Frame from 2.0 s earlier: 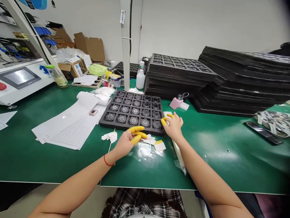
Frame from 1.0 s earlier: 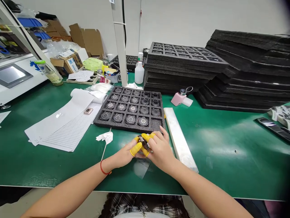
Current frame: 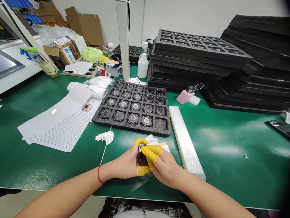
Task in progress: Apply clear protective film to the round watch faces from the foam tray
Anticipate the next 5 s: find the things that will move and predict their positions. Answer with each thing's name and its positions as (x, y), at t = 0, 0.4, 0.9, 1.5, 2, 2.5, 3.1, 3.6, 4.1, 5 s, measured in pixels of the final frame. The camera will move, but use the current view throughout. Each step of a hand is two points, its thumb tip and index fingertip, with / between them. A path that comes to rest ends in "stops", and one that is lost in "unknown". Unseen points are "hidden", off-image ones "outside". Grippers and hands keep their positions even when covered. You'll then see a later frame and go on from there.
round black watch face: (143, 155) (144, 154) (144, 160) (119, 147) (143, 153) (143, 150) (142, 150) (143, 152) (140, 147) (124, 134)
small white wiping cloth: (152, 140) (152, 140) (152, 140) (147, 142) (155, 134) (141, 154) (141, 157) (156, 137) (148, 143) (144, 167)
clear plastic film backing sheet: (141, 180) (139, 182) (135, 187) (102, 176) (143, 172) (141, 173) (140, 173) (144, 171) (145, 165) (138, 149)
left hand: (153, 169)/(151, 146) (150, 170)/(149, 148) (152, 182)/(152, 158) (120, 163)/(134, 131) (150, 166)/(149, 142) (150, 163)/(146, 140) (150, 162)/(146, 139) (152, 162)/(147, 140) (148, 156)/(143, 136) (136, 138)/(123, 122)
right hand: (151, 158)/(140, 152) (150, 162)/(139, 156) (147, 168)/(139, 167) (144, 149)/(142, 147) (159, 139)/(153, 135) (149, 158)/(142, 154) (148, 161)/(141, 159) (163, 141)/(153, 138) (154, 148)/(154, 153) (144, 157)/(145, 149)

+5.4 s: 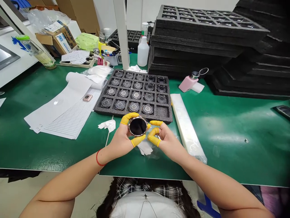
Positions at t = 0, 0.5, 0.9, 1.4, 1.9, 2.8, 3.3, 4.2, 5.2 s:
round black watch face: (138, 127) (139, 126) (135, 121) (145, 133) (147, 135) (147, 136) (147, 137) stops
clear plastic film backing sheet: (147, 138) (147, 138) (144, 136) (152, 150) (149, 151) (149, 152) (149, 152) (148, 153) (147, 157)
left hand: (145, 135)/(137, 117) (146, 134)/(139, 117) (143, 127)/(135, 113) (151, 143)/(149, 126) (153, 145)/(152, 128) (152, 145)/(152, 129) (152, 146)/(151, 129) (152, 146)/(151, 129) (154, 148)/(153, 131)
right hand: (148, 136)/(149, 125) (152, 135)/(152, 137) (155, 136)/(153, 140) (157, 128)/(159, 133) (153, 132)/(155, 135) (152, 132)/(153, 133) (152, 134)/(153, 133) (152, 135)/(154, 134) (148, 133)/(152, 140)

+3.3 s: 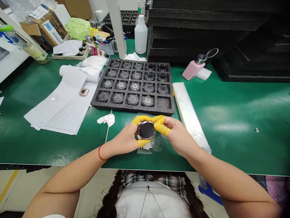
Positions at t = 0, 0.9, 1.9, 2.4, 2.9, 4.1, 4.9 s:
round black watch face: (146, 130) (146, 131) (147, 132) (148, 132) (150, 134) (163, 101) (162, 102)
round black watch face: (148, 101) (148, 101) (148, 101) (148, 101) (148, 101) (148, 101) (138, 117)
clear plastic film backing sheet: (149, 146) (149, 146) (147, 151) (146, 152) (146, 154) (82, 100) (112, 130)
left hand: (153, 140)/(151, 122) (152, 139)/(151, 122) (155, 142)/(153, 124) (153, 143)/(152, 124) (153, 144)/(154, 125) (45, 90)/(15, 72) (135, 115)/(140, 111)
right hand: (152, 127)/(152, 126) (152, 129)/(153, 127) (147, 126)/(152, 133) (145, 130)/(143, 127) (147, 129)/(144, 128) (165, 98)/(162, 98) (134, 121)/(136, 120)

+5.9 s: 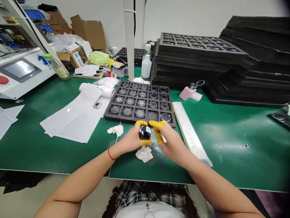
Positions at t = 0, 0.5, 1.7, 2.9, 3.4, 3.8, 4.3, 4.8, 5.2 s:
round black watch face: (145, 133) (137, 123) (147, 137) (144, 129) (141, 126) (137, 121) (125, 112) (142, 130) (136, 121)
small white wiping cloth: (145, 154) (142, 158) (145, 136) (150, 131) (147, 142) (154, 154) stops
clear plastic film backing sheet: (149, 147) (143, 141) (150, 157) (150, 151) (146, 143) (146, 139) (145, 147) (159, 145) (155, 143)
left hand: (152, 142)/(147, 127) (144, 132)/(140, 114) (155, 148)/(154, 131) (149, 138)/(146, 122) (148, 133)/(141, 119) (145, 128)/(137, 113) (136, 117)/(124, 105) (149, 138)/(141, 122) (147, 127)/(136, 114)
right hand: (160, 134)/(152, 132) (142, 162)/(138, 157) (152, 141)/(145, 141) (156, 136)/(152, 139) (154, 142)/(146, 145) (149, 144)/(147, 135) (163, 164)/(154, 168) (156, 131)/(154, 122) (155, 133)/(153, 126)

